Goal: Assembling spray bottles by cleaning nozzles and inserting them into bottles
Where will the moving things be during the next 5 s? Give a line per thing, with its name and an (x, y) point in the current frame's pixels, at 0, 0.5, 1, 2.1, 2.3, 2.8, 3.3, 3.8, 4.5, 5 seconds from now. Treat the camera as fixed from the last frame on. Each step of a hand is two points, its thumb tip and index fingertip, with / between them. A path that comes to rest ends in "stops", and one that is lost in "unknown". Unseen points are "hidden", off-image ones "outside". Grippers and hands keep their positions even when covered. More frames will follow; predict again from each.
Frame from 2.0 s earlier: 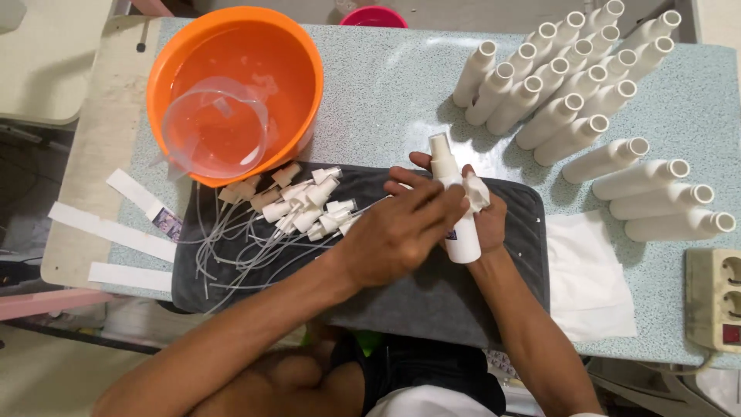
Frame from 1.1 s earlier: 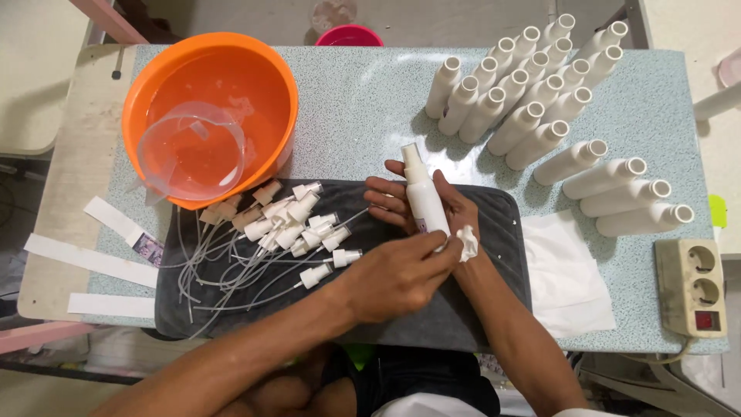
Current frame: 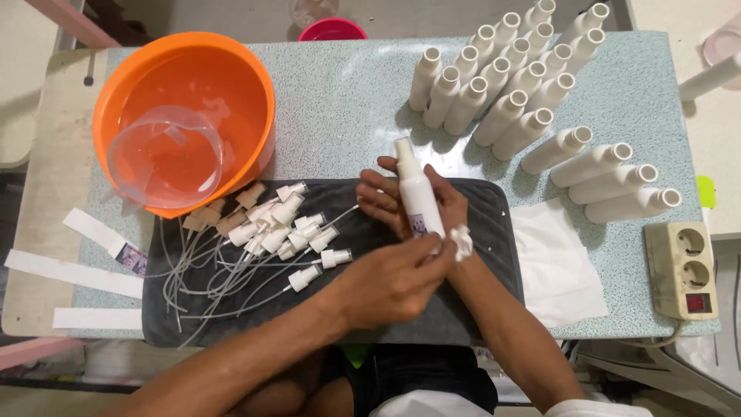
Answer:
white spray bottle with nozzle and purple label: (418, 199) (422, 199) (426, 203) (433, 211) (431, 207) (430, 208) (434, 208) (429, 205) (414, 207) (409, 195)
crumpled white tissue: (460, 242) (465, 240) (451, 203) (455, 196) (477, 245) (468, 229) (444, 187) (467, 231) (438, 200) (438, 216)
left hand: (447, 265)/(450, 265) (444, 258)/(452, 258) (430, 226)/(438, 217) (429, 225)/(443, 212) (458, 274)/(466, 264) (439, 252)/(447, 246) (423, 214)/(437, 199) (443, 257)/(455, 253) (433, 239)/(433, 234) (424, 237)/(432, 234)
right hand: (429, 165)/(380, 158) (433, 170)/(385, 167) (439, 175)/(389, 167) (432, 175)/(371, 178) (443, 174)/(385, 176) (441, 176)/(383, 176) (442, 174)/(388, 173) (441, 174)/(379, 175) (432, 166)/(379, 169) (425, 168)/(384, 158)

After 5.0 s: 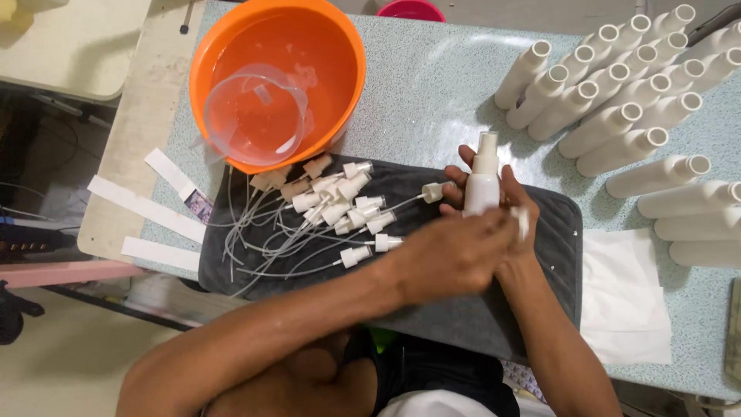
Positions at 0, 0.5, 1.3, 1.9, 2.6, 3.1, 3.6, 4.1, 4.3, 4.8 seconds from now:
white spray bottle with nozzle and purple label: (482, 195) (471, 205) (472, 198) (483, 194) (479, 191) (476, 194) (482, 194) (480, 191) (479, 188) (484, 200)
crumpled white tissue: (520, 224) (504, 194) (506, 197) (521, 206) (522, 219) (513, 186) (525, 187) (523, 228) (527, 228) (519, 182)
left hand: (500, 242)/(509, 241) (482, 209)/(495, 198) (483, 215)/(492, 209) (498, 219)/(506, 213) (505, 241)/(509, 240) (491, 200)/(499, 194) (497, 232)/(510, 231) (499, 254)/(506, 249) (492, 240)/(502, 239) (490, 196)/(503, 189)
right hand: (506, 170)/(463, 151) (491, 174)/(445, 159) (492, 173)/(453, 159) (493, 173)/(460, 164) (496, 175)/(472, 164) (500, 172)/(478, 162) (521, 165)/(491, 148) (517, 168)/(483, 151) (497, 168)/(473, 152) (493, 172)/(476, 160)

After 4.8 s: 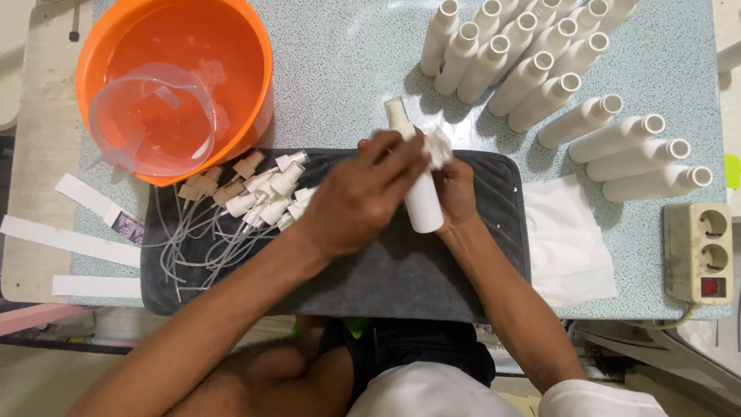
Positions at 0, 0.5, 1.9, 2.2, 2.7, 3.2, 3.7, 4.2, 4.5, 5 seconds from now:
white spray bottle with nozzle and purple label: (416, 171) (418, 153) (402, 156) (392, 172) (396, 164) (407, 160) (411, 165) (415, 170) (426, 159) (427, 158)
crumpled white tissue: (437, 147) (418, 169) (441, 191) (413, 143) (429, 167) (432, 165) (426, 139) (422, 143) (444, 185) (456, 186)
left hand: (411, 166)/(423, 157) (396, 186)/(411, 167) (425, 228)/(432, 214) (392, 165)/(407, 160) (414, 187)/(424, 180) (410, 188)/(422, 179) (400, 165)/(416, 153) (397, 169)/(408, 150) (418, 215)/(435, 194) (432, 217)/(440, 192)
right hand: (420, 141)/(399, 131) (433, 137)/(395, 117) (463, 125)/(393, 110) (470, 128)/(388, 120) (474, 129)/(396, 123) (472, 128)/(401, 108) (457, 130)/(409, 107) (426, 153)/(400, 147) (435, 132)/(396, 107) (446, 126)/(391, 117)

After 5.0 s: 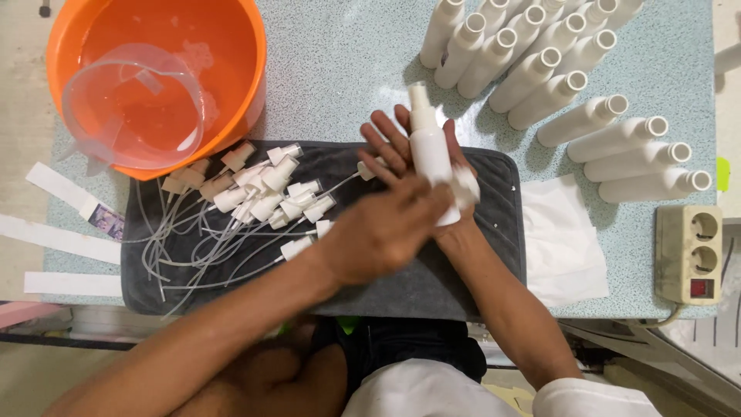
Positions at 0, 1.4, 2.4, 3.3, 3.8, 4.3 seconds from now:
white spray bottle with nozzle and purple label: (431, 155) (425, 174) (433, 166) (431, 159) (435, 158) (427, 160)
crumpled white tissue: (464, 188) (447, 149) (450, 220) (450, 203) (447, 210) (457, 217)
left hand: (438, 219)/(447, 193) (424, 182)/(434, 158) (423, 237)/(441, 232) (451, 207)/(437, 210) (449, 212)/(434, 215) (453, 223)/(436, 222)
right hand: (451, 122)/(394, 112) (448, 151)/(372, 130) (450, 129)/(393, 124) (433, 137)/(408, 133) (445, 130)/(410, 130) (441, 131)/(400, 135)

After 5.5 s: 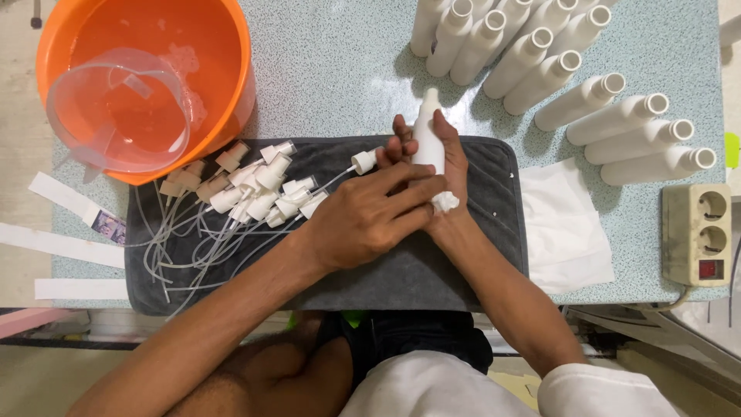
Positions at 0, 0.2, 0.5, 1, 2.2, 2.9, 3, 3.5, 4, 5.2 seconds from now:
white spray bottle with nozzle and purple label: (427, 146) (417, 152) (426, 145) (433, 148) (413, 175) (409, 181) (413, 171) (410, 159) (397, 174) (383, 183)
crumpled white tissue: (445, 202) (452, 205) (446, 209) (424, 149) hidden (426, 148) (426, 151) (423, 164) (421, 177) (396, 163)
left hand: (440, 206)/(430, 209) (446, 209)/(429, 214) (443, 209)/(429, 214) (420, 172)/(417, 161) (428, 195)/(452, 179) (421, 145)/(433, 133) (420, 198)/(448, 178) (441, 232)/(457, 218) (407, 174)/(427, 167) (406, 201)/(398, 149)
right hand: (441, 117)/(398, 116) (422, 125)/(384, 123) (436, 123)/(397, 119) (444, 133)/(398, 121) (439, 115)/(354, 120) (412, 152)/(387, 150) (425, 135)/(382, 134) (437, 116)/(367, 121) (423, 122)/(366, 142) (428, 113)/(370, 121)

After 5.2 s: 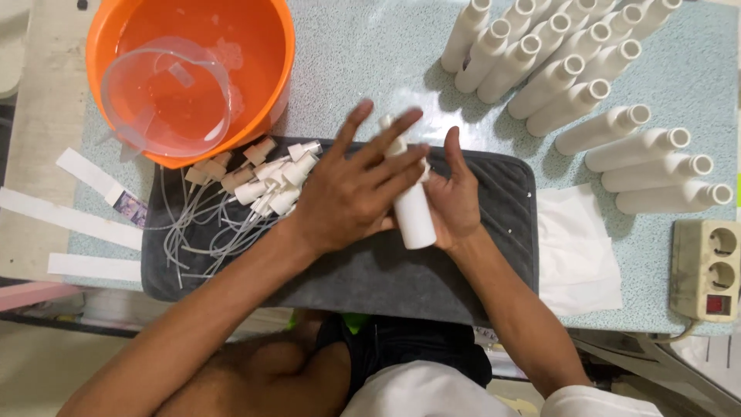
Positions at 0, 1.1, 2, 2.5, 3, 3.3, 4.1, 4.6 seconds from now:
white spray bottle with nozzle and purple label: (408, 189) (395, 180) (402, 183) (413, 174) (420, 181) (429, 177) (431, 168) (428, 169)
crumpled white tissue: (424, 170) (414, 179) (423, 195) (443, 229) (450, 210) (458, 238) (469, 221) (466, 204)
left hand: (429, 208)/(428, 157) (408, 185)/(418, 169) (405, 206)/(429, 196) (435, 236)/(451, 234) (424, 215)/(455, 206) (430, 232)/(463, 235) (445, 232)/(476, 225) (440, 210)/(468, 204)
right hand: (458, 126)/(402, 127) (450, 129)/(369, 150) (457, 127)/(404, 140) (463, 128)/(374, 134) (453, 135)/(378, 147) (461, 126)/(382, 132) (472, 119)/(394, 144) (474, 115)/(391, 133)

